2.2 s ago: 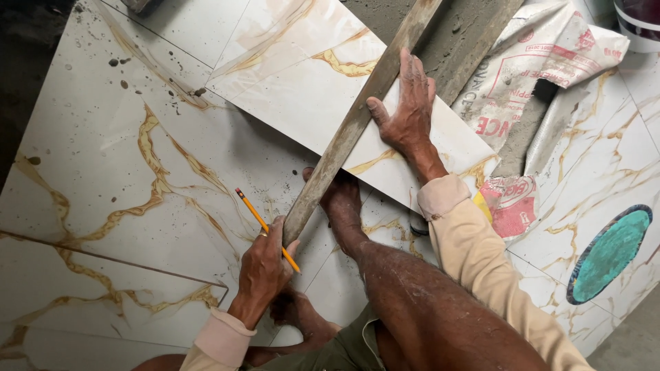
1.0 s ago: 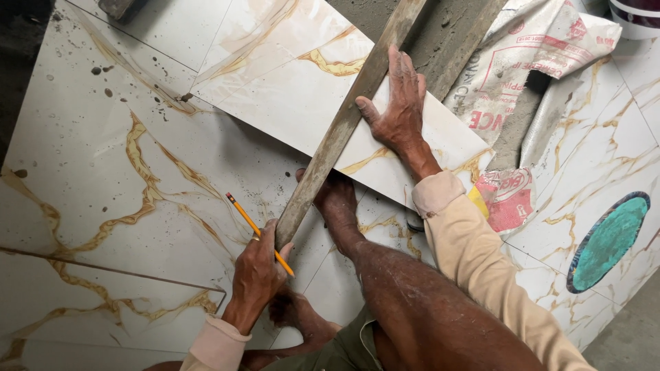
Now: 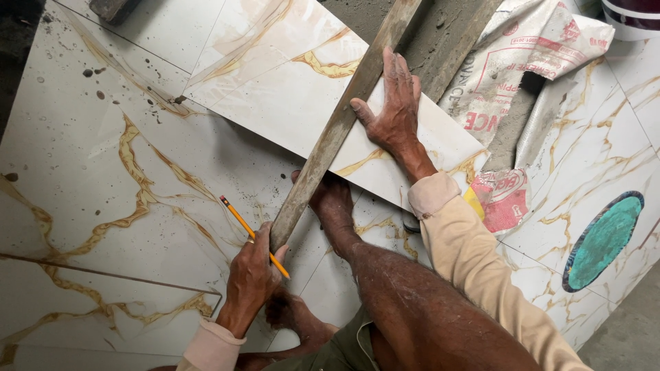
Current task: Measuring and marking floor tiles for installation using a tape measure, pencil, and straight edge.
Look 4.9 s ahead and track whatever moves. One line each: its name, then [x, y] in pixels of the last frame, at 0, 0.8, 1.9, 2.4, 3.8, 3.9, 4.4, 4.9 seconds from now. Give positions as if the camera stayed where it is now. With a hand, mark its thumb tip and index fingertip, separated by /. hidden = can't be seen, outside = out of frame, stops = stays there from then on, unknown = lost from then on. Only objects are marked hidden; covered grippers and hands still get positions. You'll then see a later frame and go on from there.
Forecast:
long wooden straight edge: [327, 146] [338, 130] [336, 127] stops
orange pencil: [255, 237] [255, 238] [255, 237] [255, 237] [288, 168] stops
left hand: [287, 250]/[269, 224] [288, 252]/[271, 224] [286, 251]/[268, 222] [285, 251]/[269, 223] [317, 177]/[300, 157] stops

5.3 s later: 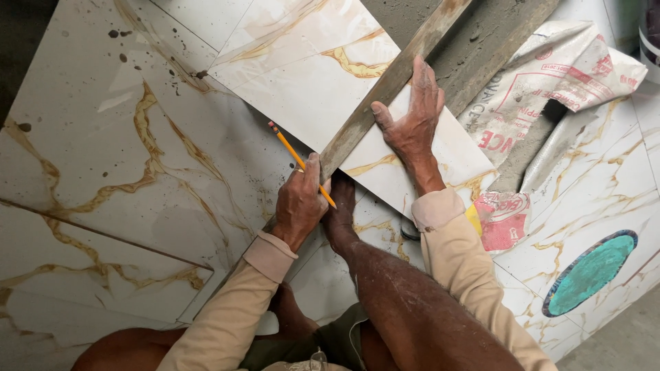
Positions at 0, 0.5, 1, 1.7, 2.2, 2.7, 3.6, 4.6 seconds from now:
long wooden straight edge: [352, 132] [356, 131] [365, 131] [365, 129] [363, 128] [360, 130] [361, 134] [374, 125]
orange pencil: [303, 166] [303, 167] [310, 170] [308, 168] [308, 168] [307, 169] [280, 80] [372, 89]
left hand: [330, 179]/[316, 153] [330, 182]/[318, 154] [337, 184]/[325, 156] [336, 182]/[324, 155] [335, 182]/[323, 155] [336, 182]/[322, 154] [299, 138]/[320, 106] [396, 80]/[400, 72]
right hand: [371, 104]/[420, 61] [376, 105]/[425, 62] [376, 110]/[429, 62] [376, 110]/[429, 62] [374, 109]/[427, 62] [371, 114]/[400, 85] [351, 145]/[403, 88] [354, 149]/[402, 88]

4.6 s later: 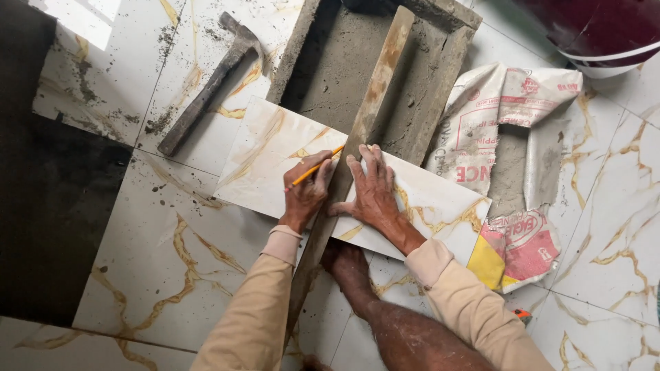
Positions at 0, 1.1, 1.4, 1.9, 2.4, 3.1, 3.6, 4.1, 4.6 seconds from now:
orange pencil: [315, 168] [309, 198] [322, 162] [296, 218] [307, 199] [276, 253] [313, 173] [265, 264] [322, 161]
left hand: [330, 157]/[330, 151] [322, 187]/[325, 181] [336, 152]/[339, 145] [315, 208]/[316, 210] [323, 186]/[327, 180] [295, 240]/[300, 235] [330, 163]/[334, 155] [288, 248]/[296, 246] [337, 148]/[341, 140]

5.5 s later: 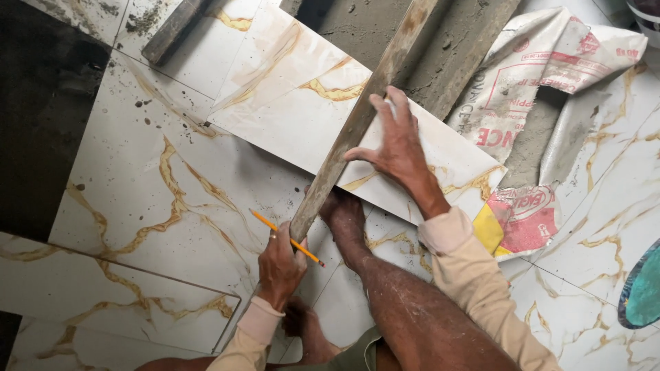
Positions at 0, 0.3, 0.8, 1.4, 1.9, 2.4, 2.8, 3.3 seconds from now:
long wooden straight edge: [341, 153] [397, 189] [414, 236] outside [642, 327] [626, 267] [654, 255] [654, 255]
orange pencil: [288, 238] [286, 253] [234, 252] [264, 177] [264, 240] [275, 278] [284, 308] [293, 340]
left hand: [305, 241]/[288, 224] [302, 253]/[294, 237] [268, 254]/[258, 225] [277, 155]/[281, 161] [275, 203]/[282, 198] unknown
right hand: [345, 160]/[374, 99] [371, 231]/[368, 184] [460, 251]/[466, 232] [536, 338]/[566, 340] [557, 307]/[566, 314] [572, 245]/[578, 247] [539, 269]/[564, 257] [510, 330]/[468, 295]

